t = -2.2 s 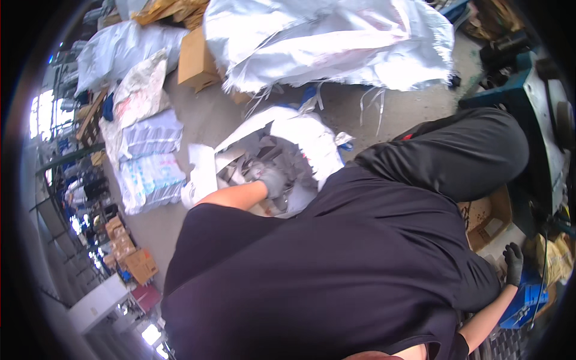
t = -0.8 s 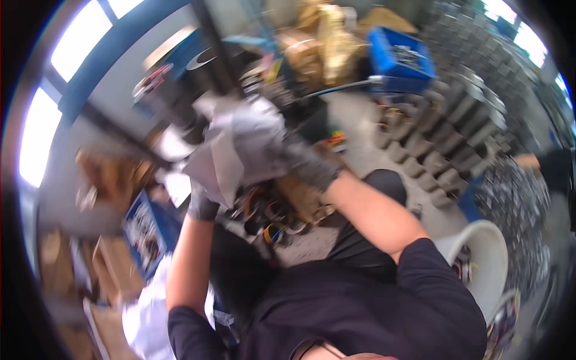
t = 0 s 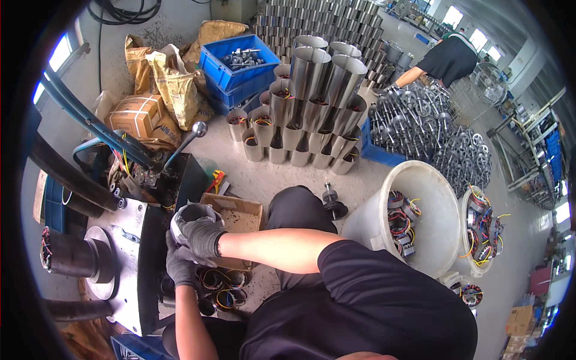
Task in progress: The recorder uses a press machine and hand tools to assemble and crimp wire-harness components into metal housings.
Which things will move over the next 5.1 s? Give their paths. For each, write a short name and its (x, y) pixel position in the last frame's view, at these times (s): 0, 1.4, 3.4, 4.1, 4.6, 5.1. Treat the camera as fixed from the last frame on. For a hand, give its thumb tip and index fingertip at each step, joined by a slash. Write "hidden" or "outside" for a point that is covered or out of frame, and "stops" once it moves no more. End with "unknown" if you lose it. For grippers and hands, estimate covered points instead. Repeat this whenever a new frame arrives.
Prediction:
gray wiping rag: (193, 221) (105, 315) (171, 341) outside outside hidden
shiny steel cylindrical housing: (198, 229) (113, 332) (116, 347) stops
left hand: (188, 253)/(179, 234) (119, 317)/(108, 323) (182, 338)/(161, 340) outside outside outside
right hand: (193, 238)/(187, 222) (171, 246)/(161, 241) (176, 306)/(167, 310) (166, 255)/(160, 267) (178, 186)/(170, 191) (256, 114)/(239, 100)

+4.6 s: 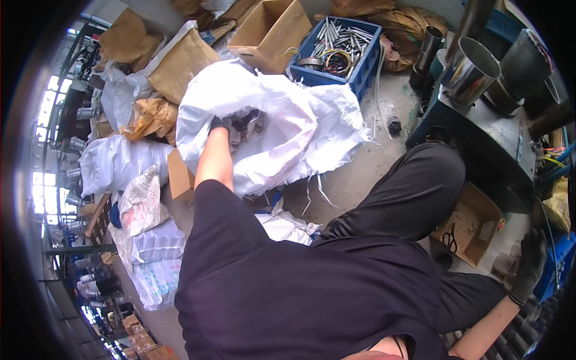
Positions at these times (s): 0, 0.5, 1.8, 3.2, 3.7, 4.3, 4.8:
shiny steel cylindrical housing: (470, 72) (470, 72) (479, 79) hidden hidden hidden hidden
press lever with ball knob: hidden hidden (559, 253) hidden hidden (568, 231) (562, 248)
left hand: (230, 111)/(227, 108) (273, 148)/(271, 146) (460, 82)/(456, 54) unknown

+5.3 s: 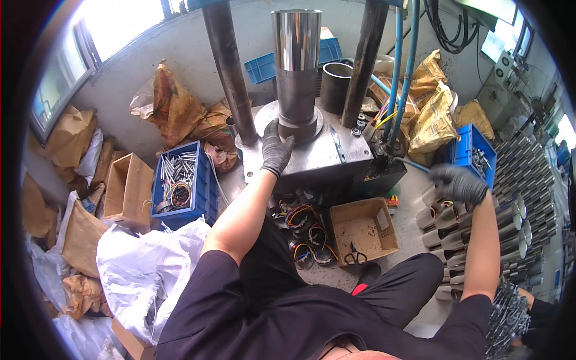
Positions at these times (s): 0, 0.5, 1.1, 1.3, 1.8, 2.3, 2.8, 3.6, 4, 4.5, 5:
press lever with ball knob: (418, 166) (416, 183) (415, 180) (413, 177) (417, 180) (414, 174) (432, 159) (416, 181) stops
right hand: (437, 192)/(433, 176) (430, 230)/(437, 225) (439, 210)/(436, 213) (438, 212)/(436, 203) (442, 217)/(440, 213) (443, 208)/(440, 201) (466, 141)/(467, 130) (438, 219)/(438, 217) (439, 215)/(440, 214) stops

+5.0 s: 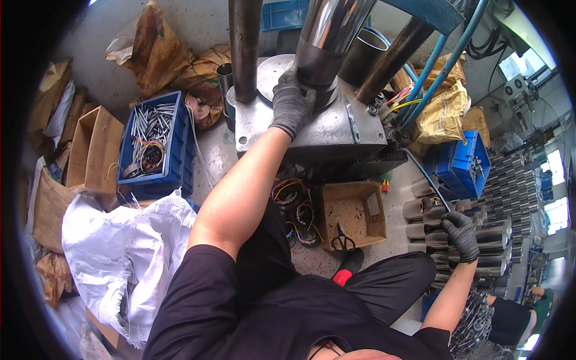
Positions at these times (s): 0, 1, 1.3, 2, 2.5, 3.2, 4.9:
press lever with ball knob: (428, 180) (429, 174) (430, 175) (430, 177) (429, 174) (453, 152) (455, 149)
left hand: (311, 91)/(294, 66) (312, 90)/(294, 65) (312, 91)/(295, 66) (312, 91)/(294, 66) (312, 91)/(296, 66) (342, 137)/(343, 114) (343, 166)/(352, 137)
right hand: (445, 223)/(443, 218) (455, 217)/(448, 208) (456, 216)/(450, 209) (451, 222)/(444, 215) (457, 213)/(452, 204) (497, 130)/(500, 130) (486, 123)/(485, 127)

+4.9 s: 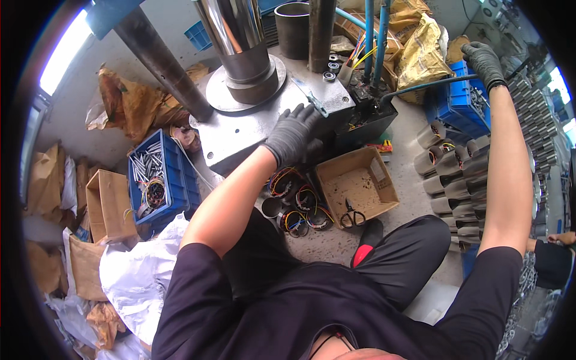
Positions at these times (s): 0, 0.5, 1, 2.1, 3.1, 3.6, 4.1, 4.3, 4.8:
shiny steel cylindrical housing: (229, 25) (229, 25) (229, 25) (229, 25) (231, 25) (297, 90) (298, 107) (302, 108) (291, 106)
press lever with ball knob: (434, 84) (433, 83) (437, 102) (436, 117) stops
left hand: (316, 143)/(316, 111) (339, 180)/(347, 175) (348, 149)/(366, 137) (245, 116)/(242, 106) (228, 73)/(258, 60) (261, 85)/(264, 80) (288, 69)/(283, 63) (286, 69)/(281, 66) (274, 60)/(270, 62)
right hand: (460, 43)/(462, 49) (462, 46)/(466, 52) (469, 82)/(472, 87) (430, 74)/(433, 65) (224, 37)/(222, 28) (308, 122)/(300, 100) (317, 133)/(312, 134) (317, 131)/(313, 133) (316, 127)/(308, 130)

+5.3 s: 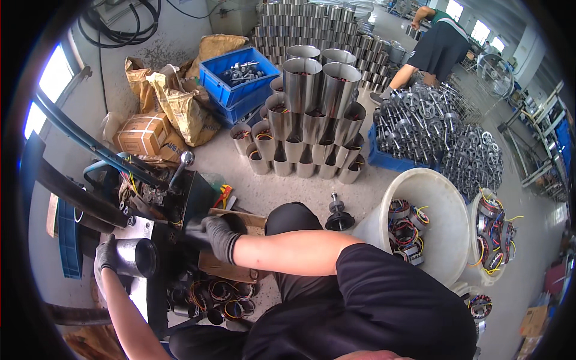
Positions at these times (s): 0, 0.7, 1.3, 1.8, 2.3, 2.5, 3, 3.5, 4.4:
shiny steel cylindrical housing: (214, 230) (270, 197) (294, 223) (290, 221) stops
left hand: (104, 256)/(106, 264) (106, 251)/(106, 247) (104, 255)/(99, 246) (102, 256)/(99, 250) (99, 258)/(100, 256) stops
right hand: (182, 240)/(180, 239) (254, 197)/(252, 198) (284, 235)/(285, 235) (276, 227)/(282, 228) (274, 225)/(280, 226) (275, 225)/(281, 226) (276, 226)/(280, 228) (275, 226)/(280, 226) (354, 95)/(357, 86)

